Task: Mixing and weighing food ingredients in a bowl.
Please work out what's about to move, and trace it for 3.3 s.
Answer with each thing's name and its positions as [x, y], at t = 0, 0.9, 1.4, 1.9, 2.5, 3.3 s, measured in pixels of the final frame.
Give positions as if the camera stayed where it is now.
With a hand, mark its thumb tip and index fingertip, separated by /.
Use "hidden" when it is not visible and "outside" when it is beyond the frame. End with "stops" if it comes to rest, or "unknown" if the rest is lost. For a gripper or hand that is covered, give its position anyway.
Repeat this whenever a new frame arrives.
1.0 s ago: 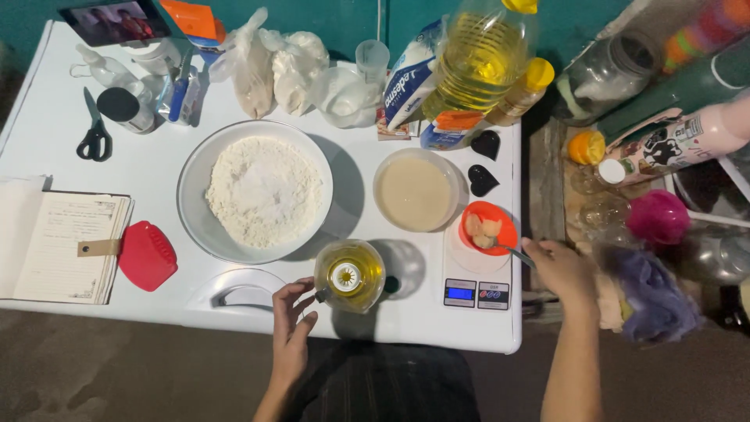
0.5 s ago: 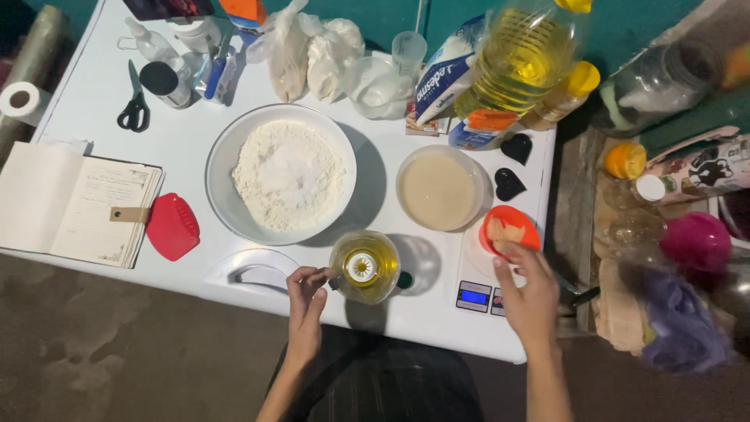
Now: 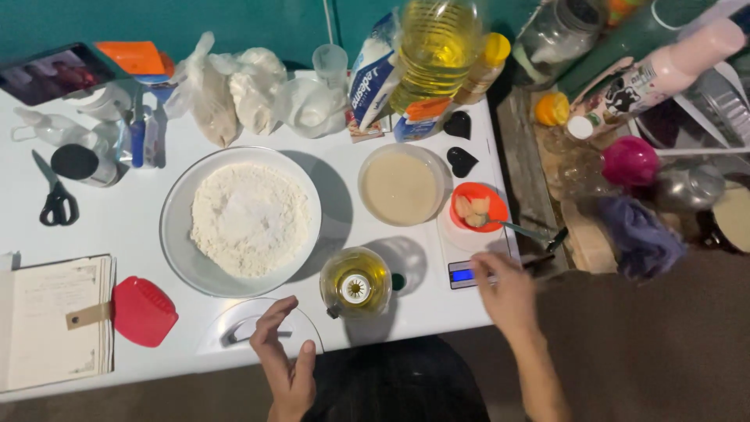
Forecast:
metal spoon: [516, 227] [527, 220] [534, 215] [544, 217] [531, 220] [508, 223]
left hand: [312, 340]/[283, 316] [478, 272]/[478, 225] [496, 257]/[500, 205] [486, 242]/[479, 196] [505, 258]/[494, 212] [468, 296]/[453, 235]
right hand: [476, 266]/[478, 259] [533, 223]/[537, 227] [543, 220]/[544, 225] [557, 223]/[558, 226] [549, 228]/[548, 229] [528, 238]/[513, 257]

